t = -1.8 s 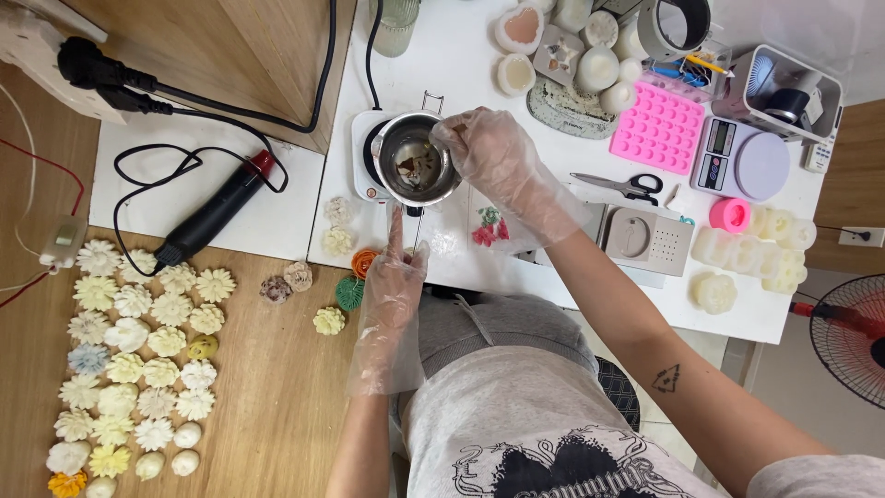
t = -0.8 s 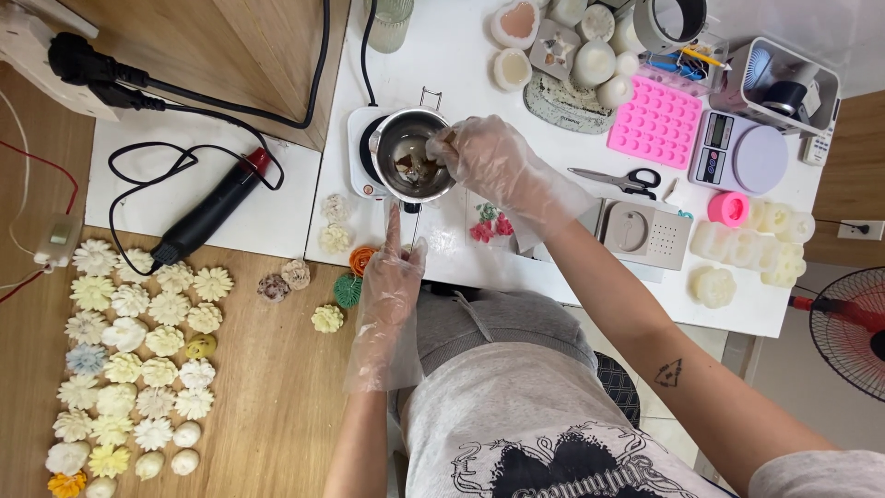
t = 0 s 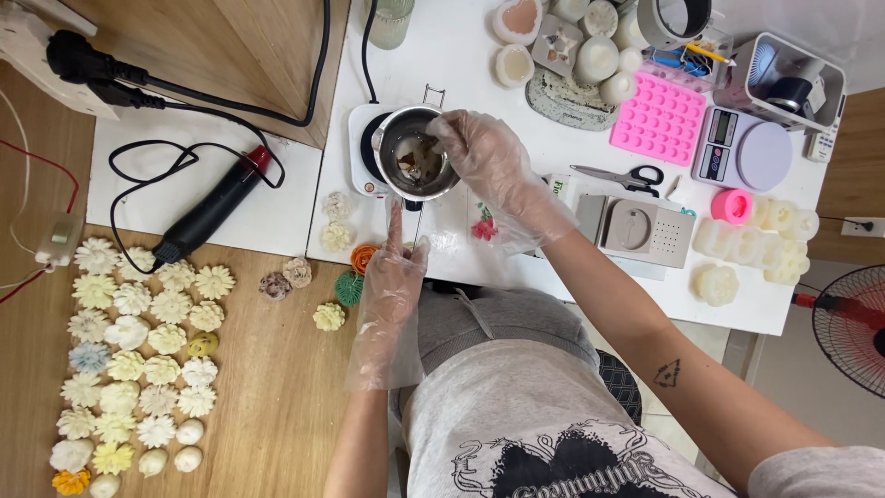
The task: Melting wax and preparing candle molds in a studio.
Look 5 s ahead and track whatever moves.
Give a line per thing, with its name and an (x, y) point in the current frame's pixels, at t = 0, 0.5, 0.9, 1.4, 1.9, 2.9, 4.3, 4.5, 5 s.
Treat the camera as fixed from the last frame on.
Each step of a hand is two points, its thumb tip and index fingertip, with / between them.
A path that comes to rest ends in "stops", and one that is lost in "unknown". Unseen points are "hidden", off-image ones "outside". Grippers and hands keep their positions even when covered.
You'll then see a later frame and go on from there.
small steel melting pot with wire handle: (419, 152) (419, 152) (419, 152) (419, 152) (419, 152) (419, 152) (449, 162) (427, 151) (403, 146)
thin gold stirring spoon: (434, 145) (435, 156) (436, 151) (440, 144) (440, 146) (434, 144) (449, 140) (437, 123) (410, 136)
left hand: (424, 245)/(388, 198) (426, 241)/(388, 199) (425, 244)/(390, 201) (424, 246)/(390, 202) (424, 244)/(390, 201) (426, 246)/(391, 203) (412, 241)/(428, 254) (399, 239)/(420, 247) (390, 231)/(408, 249)
right hand: (432, 134)/(433, 134) (439, 141)/(439, 157) (441, 132)/(439, 146) (444, 134)/(446, 141) (443, 146)/(444, 147) (448, 119)/(446, 128) (442, 112)/(447, 126) (439, 102)/(441, 116) (413, 130)/(414, 131)

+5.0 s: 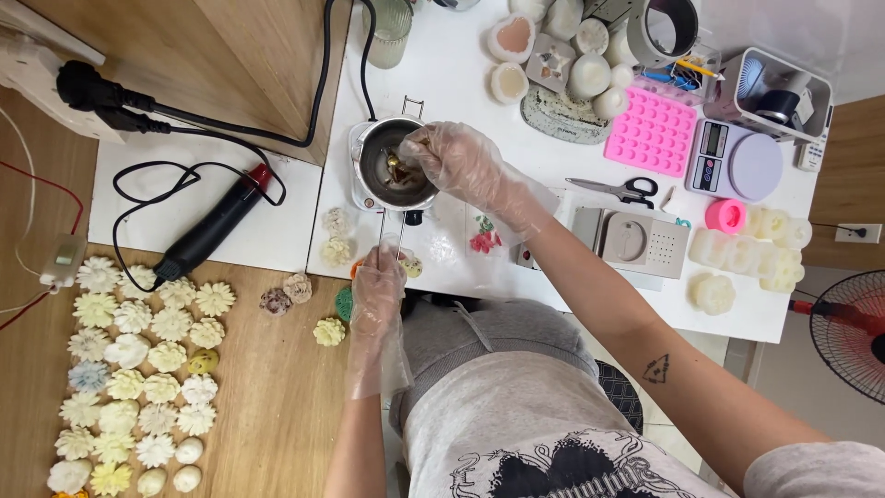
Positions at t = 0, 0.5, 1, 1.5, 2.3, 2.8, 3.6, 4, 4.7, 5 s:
thin gold stirring spoon: (407, 154) (402, 159) (417, 146) (413, 154) (419, 150) (433, 144) (431, 145) (426, 151) (424, 162) (432, 167)
right hand: (410, 148)/(411, 148) (398, 164)/(405, 157) (413, 146)/(420, 150) (407, 153)/(412, 154) (418, 144)/(428, 160) (433, 129)/(432, 135) (432, 135)/(428, 141) (429, 135)/(419, 147) (417, 153)/(419, 155) (434, 176)/(450, 167)

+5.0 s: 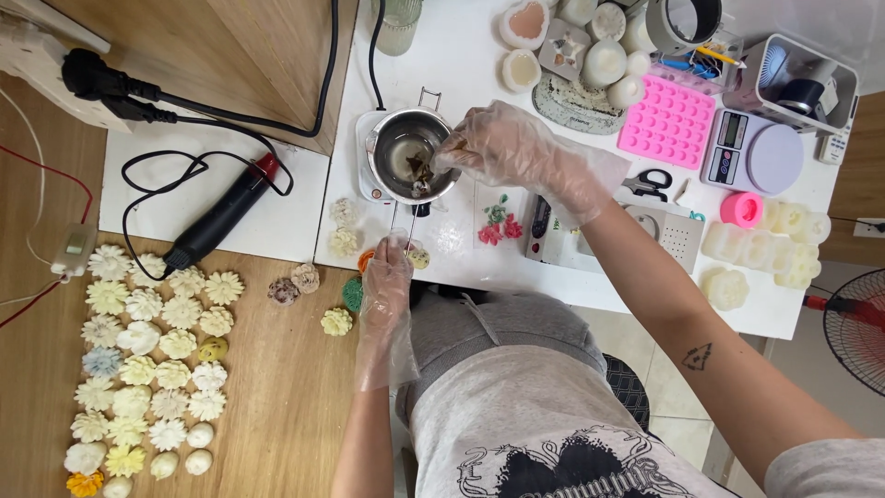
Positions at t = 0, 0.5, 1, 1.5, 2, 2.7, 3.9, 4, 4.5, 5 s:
thin gold stirring spoon: (440, 159) (440, 157) (430, 147) (430, 142) (431, 137) (438, 154) stops
right hand: (442, 168)/(459, 159) (448, 174)/(451, 157) (433, 157)/(434, 146) (432, 143)/(432, 150) (430, 132)/(439, 144) (428, 146)/(444, 155) (435, 145)/(434, 146) (433, 140)/(434, 142) (433, 142)/(441, 136) (443, 153)/(442, 149)

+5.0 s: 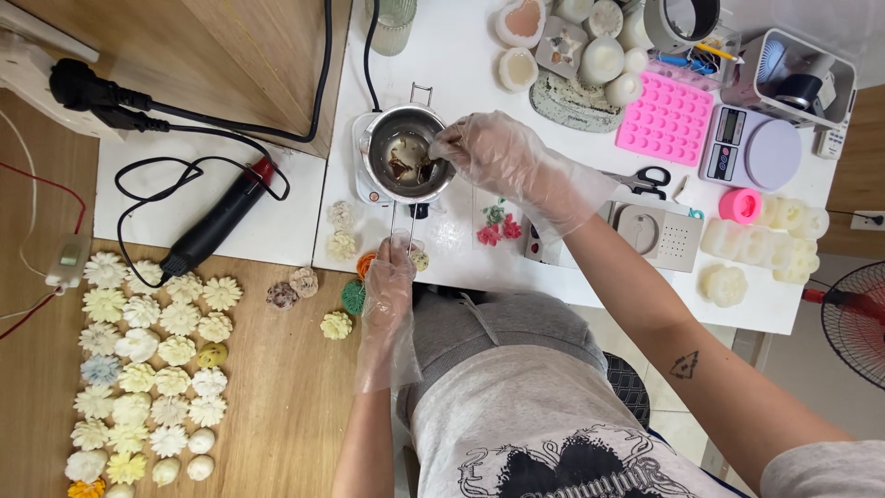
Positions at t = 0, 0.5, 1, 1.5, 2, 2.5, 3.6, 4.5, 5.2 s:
small steel melting pot with wire handle: (409, 152) (408, 151) (406, 154) (400, 157) (402, 159) (403, 158) (396, 153) (404, 173) (404, 173)
left hand: (398, 243)/(412, 248) (400, 246)/(406, 245) (396, 240)/(411, 249) (392, 243)/(402, 254) (380, 240)/(374, 248) (365, 243)/(353, 244) (364, 241)/(376, 242) (340, 228)/(328, 221) (356, 208)/(343, 197)
right hand: (439, 150)/(438, 147) (438, 145)/(438, 147) (434, 157)/(430, 158) (416, 168)/(416, 164) (421, 174)/(419, 169) (423, 167)/(425, 161) (430, 134)/(435, 136) (434, 173)/(430, 167) (439, 155)/(430, 149)

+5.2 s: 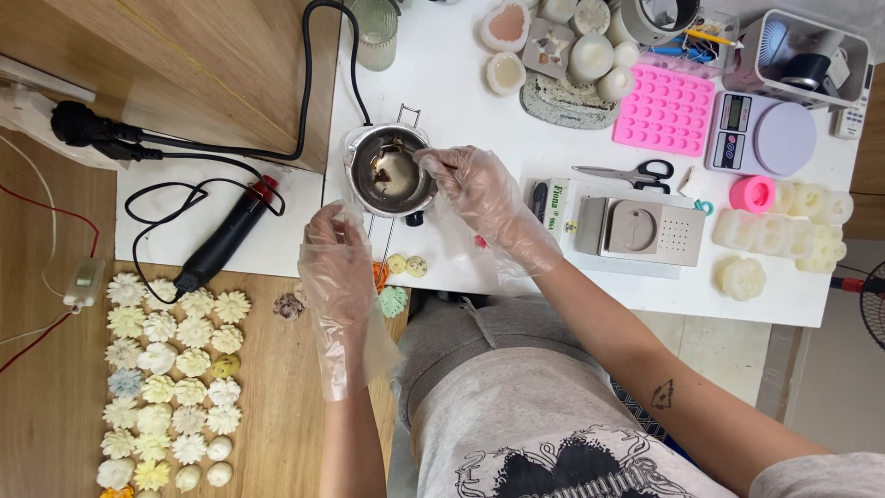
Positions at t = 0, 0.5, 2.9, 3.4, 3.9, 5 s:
right hand: (426, 164)/(418, 157) (428, 174)/(421, 169) (712, 43)/(715, 39) (740, 33)/(748, 21) (745, 137)/(780, 94) (435, 149)/(446, 150)

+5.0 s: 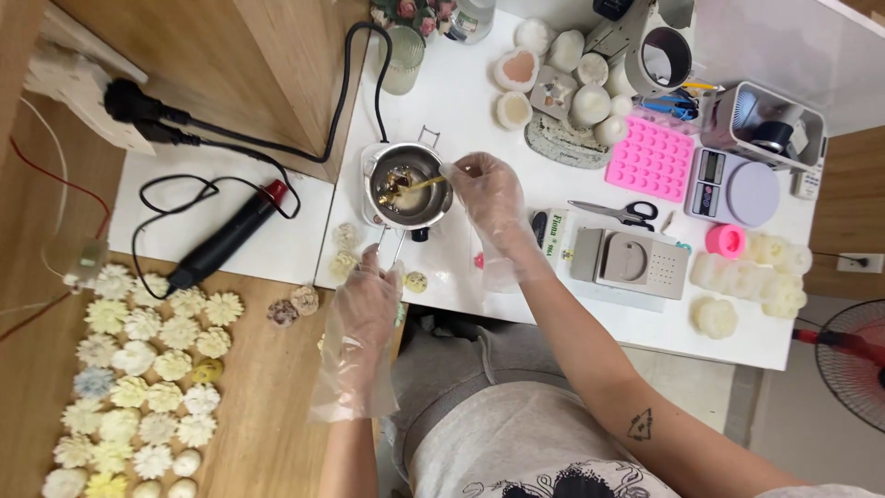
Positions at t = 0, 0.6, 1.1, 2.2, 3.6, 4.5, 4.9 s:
small steel melting pot with wire handle: (409, 185) (408, 188) (410, 187) (410, 189) (410, 187) (439, 195) (439, 195)
thin gold stirring spoon: (426, 183) (431, 184) (443, 179) (438, 178) (430, 193) (577, 209) (661, 282)
left hand: (394, 263)/(372, 238) (397, 270)/(375, 248) (398, 273)/(375, 250) (397, 274)/(375, 250) (395, 273)/(375, 247) (409, 273)/(357, 228) (517, 246)/(487, 199)
right hand: (445, 172)/(453, 174) (429, 176)/(427, 177) (454, 177)/(450, 171) (467, 165)/(453, 169) (453, 178)/(439, 183) (636, 202)/(607, 207) (711, 288)/(690, 290)

